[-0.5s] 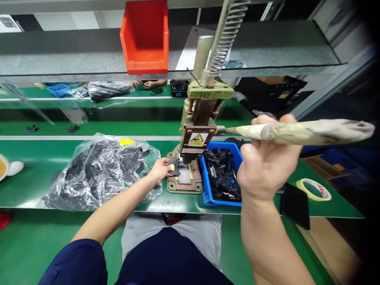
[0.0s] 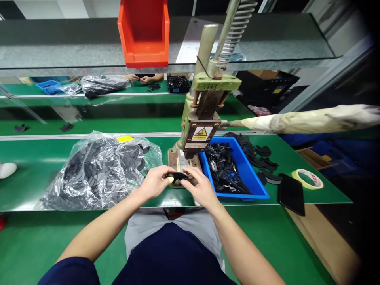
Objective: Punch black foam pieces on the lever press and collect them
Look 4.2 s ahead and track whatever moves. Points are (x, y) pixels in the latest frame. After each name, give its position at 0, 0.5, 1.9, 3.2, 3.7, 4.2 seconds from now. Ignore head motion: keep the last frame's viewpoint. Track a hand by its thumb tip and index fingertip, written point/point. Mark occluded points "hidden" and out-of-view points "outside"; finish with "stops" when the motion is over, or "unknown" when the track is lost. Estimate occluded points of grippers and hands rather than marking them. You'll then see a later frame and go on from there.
curved black foam piece: (178, 177) (176, 182) (176, 177) (101, 125) (95, 125) (96, 126)
left hand: (172, 180)/(177, 175) (165, 183)/(172, 184) (167, 184)/(176, 178) (102, 127)/(106, 128) (104, 130)/(107, 129) (142, 148)/(146, 144)
right hand: (183, 179)/(181, 171) (188, 184)/(185, 187) (175, 179)/(179, 174) unknown

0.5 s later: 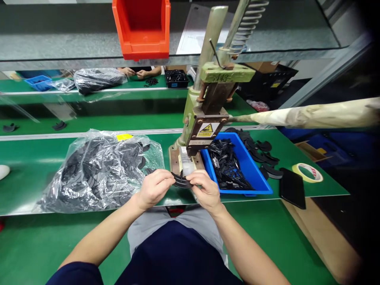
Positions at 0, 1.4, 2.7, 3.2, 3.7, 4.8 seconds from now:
curved black foam piece: (181, 181) (181, 176) (99, 123) (92, 123) stops
left hand: (170, 183)/(177, 183) (170, 183)/(180, 176) (99, 125)/(103, 126) (101, 129)/(104, 127) (143, 146)/(147, 142) (199, 195)/(201, 195)
right hand: (193, 183)/(189, 185) (179, 178)/(182, 172) unknown

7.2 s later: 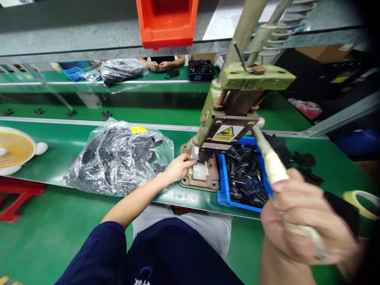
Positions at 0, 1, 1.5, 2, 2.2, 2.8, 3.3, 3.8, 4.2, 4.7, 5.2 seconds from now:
tape-wrapped press lever: (277, 173) (264, 169) (264, 169) (265, 169) (266, 170) stops
curved black foam piece: hidden (164, 170) (157, 158) (190, 163) stops
left hand: (188, 166)/(197, 163) (159, 174)/(159, 169) (162, 161)/(158, 158) (198, 160)/(190, 158) (199, 159)/(190, 158) (193, 161)/(191, 159) (195, 161)/(191, 158) (168, 167)/(165, 167) (167, 176)/(165, 168) (160, 170)/(166, 168) (169, 167)/(166, 163)
right hand: (292, 222)/(288, 222) (263, 210)/(271, 220) unknown

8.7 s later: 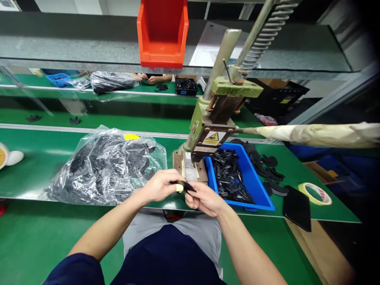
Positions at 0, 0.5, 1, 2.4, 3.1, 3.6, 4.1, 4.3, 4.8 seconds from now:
curved black foam piece: (185, 186) (191, 203) (195, 205) (107, 122) (110, 121) stops
thin black strip: hidden hidden hidden hidden hidden (222, 176) (205, 201) (203, 204) (197, 198)
left hand: (184, 186)/(187, 186) (188, 200)/(191, 202) (183, 202)/(188, 204) (113, 124)/(110, 124) (114, 123)/(111, 122) (153, 143)/(154, 141) (198, 200)/(203, 201) (194, 203)/(199, 203) (190, 203)/(194, 201)
right hand: (186, 189)/(185, 192) (187, 206)/(189, 214) (195, 203)/(188, 197) unknown

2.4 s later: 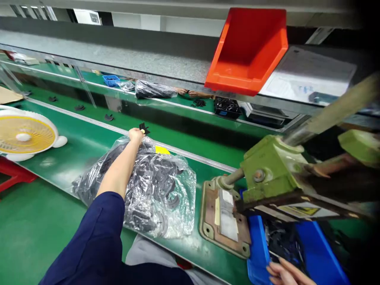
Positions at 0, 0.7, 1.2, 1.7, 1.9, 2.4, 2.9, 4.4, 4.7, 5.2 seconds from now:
curved black foam piece: (144, 128) (149, 131) (154, 133) stops
thin black strip: hidden hidden (285, 254) outside outside (247, 281) outside (222, 210) hidden hidden
curved black foam piece: hidden hidden hidden hidden hidden hidden hidden (178, 202) (177, 201) (175, 187)
left hand: (147, 132)/(145, 130) (148, 129)/(146, 128) (193, 172)/(194, 168) outside outside (234, 283)/outside (241, 276)/(248, 284) (211, 211)/(220, 209) (174, 207)/(175, 202) (172, 201)/(172, 196)

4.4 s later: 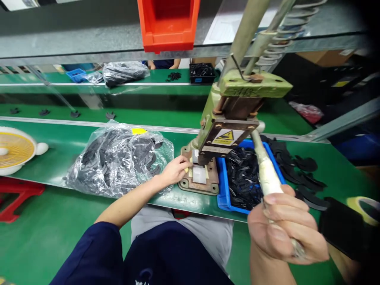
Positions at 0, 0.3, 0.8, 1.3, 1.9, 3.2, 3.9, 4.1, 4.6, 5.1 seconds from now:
curved black foam piece: (156, 169) (156, 169) (152, 158) (179, 165) (191, 164) (188, 162) stops
curved black foam piece: hidden hidden hidden hidden hidden hidden (162, 142) (167, 149) (165, 160) (161, 150)
left hand: (183, 168)/(191, 165) (154, 175)/(155, 171) (152, 170)/(152, 167) (182, 166)/(176, 163) (195, 164)/(190, 161) (178, 158)/(178, 158) (159, 144)/(159, 140) (163, 151)/(163, 148) (161, 163)/(165, 159) (160, 150)/(166, 147)

